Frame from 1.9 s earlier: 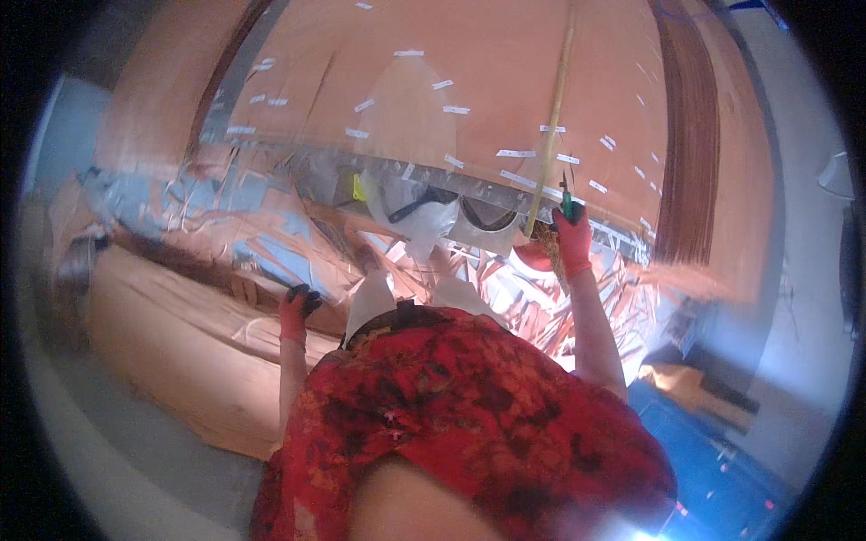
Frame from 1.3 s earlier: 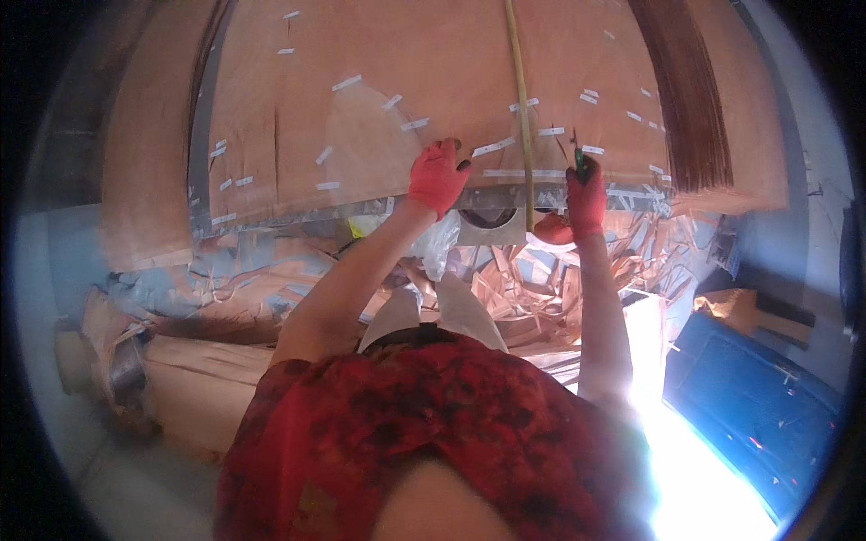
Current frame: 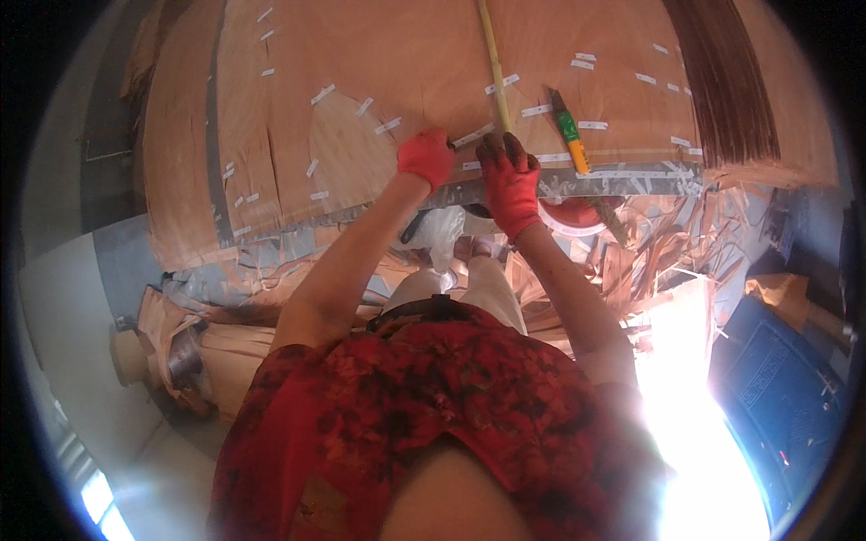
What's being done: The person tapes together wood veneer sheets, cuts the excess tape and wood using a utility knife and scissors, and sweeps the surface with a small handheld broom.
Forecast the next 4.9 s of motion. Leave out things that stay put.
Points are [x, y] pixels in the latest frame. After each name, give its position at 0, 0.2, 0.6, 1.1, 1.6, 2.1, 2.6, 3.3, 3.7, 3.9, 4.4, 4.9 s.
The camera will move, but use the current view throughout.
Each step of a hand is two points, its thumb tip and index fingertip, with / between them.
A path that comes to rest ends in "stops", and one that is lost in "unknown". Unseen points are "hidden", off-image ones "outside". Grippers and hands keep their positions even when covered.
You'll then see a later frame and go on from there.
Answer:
green and yellow utility knife: [568, 130] [568, 130] [568, 130] [568, 130] [568, 130] [568, 130] [568, 130] [568, 130] [568, 130] [568, 130] [570, 128] [615, 220]
short white tape strip: [472, 135] [472, 135] [466, 139] [404, 105] [239, 232] [282, 237] [274, 203] stops
left hand: [455, 151]/[441, 142] [462, 145]/[454, 152] [457, 144]/[449, 152] [390, 109]/[383, 107] [254, 232]/[251, 228] [282, 243]/[282, 235] [277, 220]/[281, 216] [285, 210]/[294, 213] [238, 222]/[227, 210] [245, 231]/[224, 217] [288, 244]/[271, 224] [340, 262]/[340, 249]
right hand: [489, 173]/[481, 150] [483, 179]/[476, 155] [488, 162]/[477, 137] [483, 169]/[480, 139] [397, 175]/[382, 154] [310, 217]/[306, 196] [300, 226]/[299, 186] [307, 227]/[295, 204] [300, 240]/[286, 217] [387, 198]/[386, 172] [580, 148]/[587, 121] [596, 238]/[606, 228]

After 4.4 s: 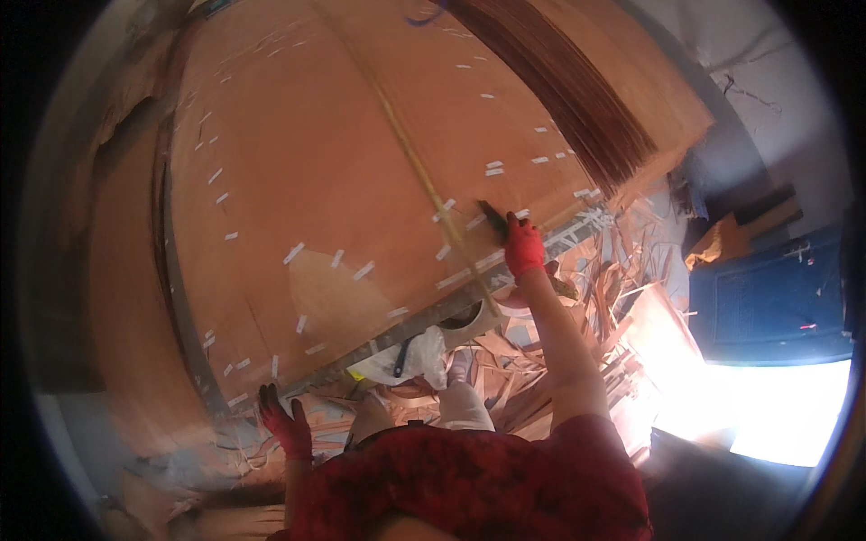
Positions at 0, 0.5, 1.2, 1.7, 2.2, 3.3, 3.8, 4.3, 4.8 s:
green and yellow utility knife: [501, 226] [564, 274] [504, 307] [468, 325] stops
long thin bamboo stick: [409, 149] [409, 149] [409, 149] [385, 114] [377, 109] hidden hidden hidden hidden
large taped wood veneer sheet: [359, 169] [359, 169] [359, 169] [306, 190] [302, 176] [358, 131] [390, 117] [402, 130] [393, 154]
left hand: [292, 403]/[271, 386] [351, 406]/[347, 395] [277, 421]/[257, 418] [234, 400]/[219, 412] [236, 395]/[233, 395] [340, 235]/[317, 212] [473, 221]/[461, 200] [460, 256]/[454, 244] [456, 292]/[444, 286]
right hand: [512, 238]/[510, 215] [555, 297]/[558, 287] [485, 334]/[485, 326] [499, 280]/[512, 255] [489, 280]/[491, 252] [382, 317]/[379, 330] [392, 305]/[381, 313] [393, 315]/[382, 327] [380, 342]/[376, 353]

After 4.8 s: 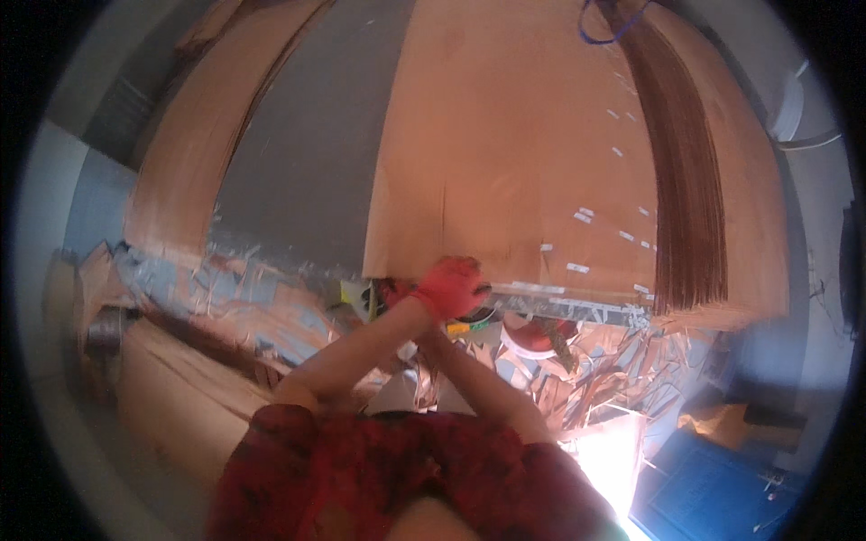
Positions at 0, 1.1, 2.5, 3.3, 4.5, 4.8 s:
long thin bamboo stick: hidden [518, 284] [773, 316] [779, 325] hidden hidden
large taped wood veneer sheet: [507, 142] [541, 120] [732, 170] [764, 213] [756, 204] [756, 214]
left hand: [478, 288]/[472, 277] [520, 338]/[524, 332] [670, 265]/[675, 256] [754, 283]/[754, 273] [738, 284]/[737, 278] [739, 303]/[738, 296]
right hand: [386, 283]/[376, 291] [518, 228]/[518, 210] [803, 303]/[810, 291] [806, 312]/[804, 302] [795, 314]/[796, 306] [790, 327]/[791, 321]

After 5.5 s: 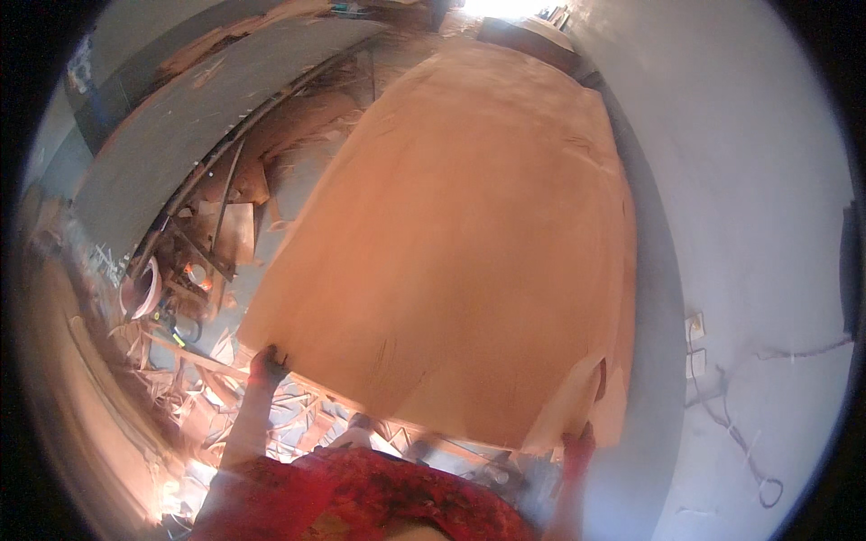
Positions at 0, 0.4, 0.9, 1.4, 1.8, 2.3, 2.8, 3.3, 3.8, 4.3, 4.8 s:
long thin bamboo stick: hidden hidden hidden hidden hidden hidden [555, 472] [554, 472] [535, 470] [555, 454] [568, 469]
large taped wood veneer sheet: [460, 243] [454, 243] [460, 241] [419, 265] [416, 269] [437, 292] [437, 334] [441, 335] [469, 325] [486, 246] [486, 246]
left hand: [268, 345]/[274, 339] [272, 358]/[279, 353] [278, 345]/[284, 341] [282, 348]/[283, 347] [283, 347]/[286, 351] [281, 345]/[283, 342] [272, 341]/[273, 332] [267, 337]/[273, 329] [287, 342]/[284, 336] unknown
right hand: [566, 434]/[579, 416] [566, 439]/[580, 417] [567, 430]/[580, 410] [569, 424]/[584, 404] [571, 423]/[586, 401] [565, 422]/[580, 406] [561, 422]/[575, 406] [559, 422]/[576, 404] [541, 461]/[556, 458] [550, 460]/[541, 463] [562, 482]/[556, 481]

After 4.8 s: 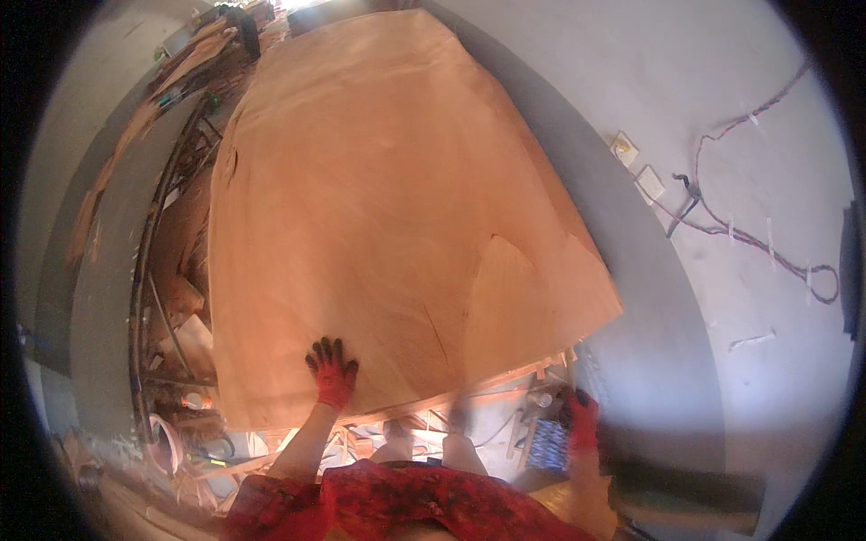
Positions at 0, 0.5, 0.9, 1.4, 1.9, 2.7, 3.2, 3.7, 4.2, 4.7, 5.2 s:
long thin bamboo stick: [570, 376] [586, 350] [628, 179] [545, 218] [477, 190] [131, 355] [109, 354] [105, 313] [104, 259] [104, 259] hidden
left hand: [354, 365]/[337, 341] [352, 366]/[334, 343] [350, 366]/[333, 342] [350, 365]/[332, 342] [356, 362]/[337, 340] [172, 456]/[172, 457] [144, 443]/[142, 444] [132, 426]/[131, 429] [97, 337]/[95, 335] [132, 234]/[134, 231] [189, 160]/[194, 155]
right hand: [570, 394]/[565, 395] [580, 355]/[576, 358] [656, 325]/[656, 330] [585, 343]/[573, 349] [522, 334]/[510, 347] [242, 428]/[242, 423] [220, 357]/[220, 353] [207, 299]/[210, 295] [227, 183]/[235, 173] [257, 179]/[262, 165] [244, 166]/[250, 156]

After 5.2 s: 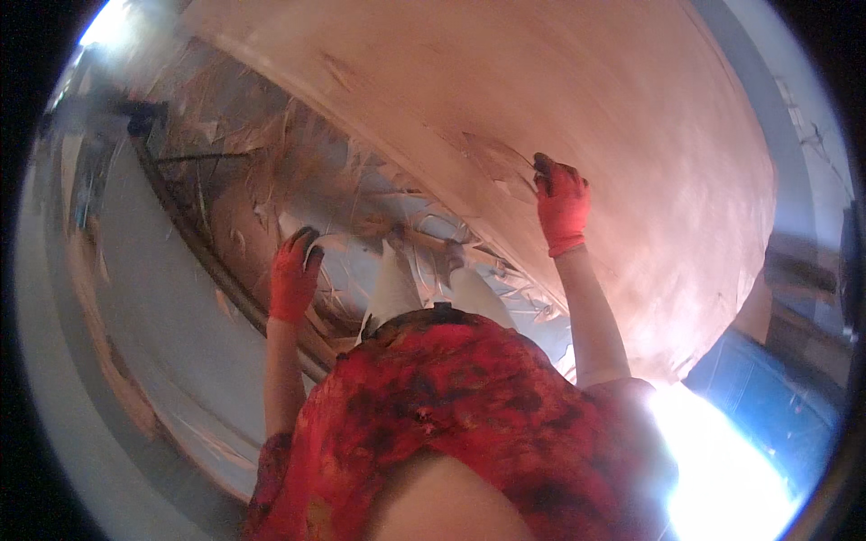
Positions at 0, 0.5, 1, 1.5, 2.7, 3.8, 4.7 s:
left hand: [316, 250]/[313, 232] [442, 143]/[461, 111] [504, 137]/[526, 111] outside [544, 15]/outside [415, 210]/[420, 174] [355, 186]/[359, 153]
right hand: [540, 179]/[539, 157] [528, 320]/[548, 298] [562, 204]/[591, 184] [633, 69]/[644, 59] outside [531, 323]/[559, 311] [460, 372]/[482, 365]

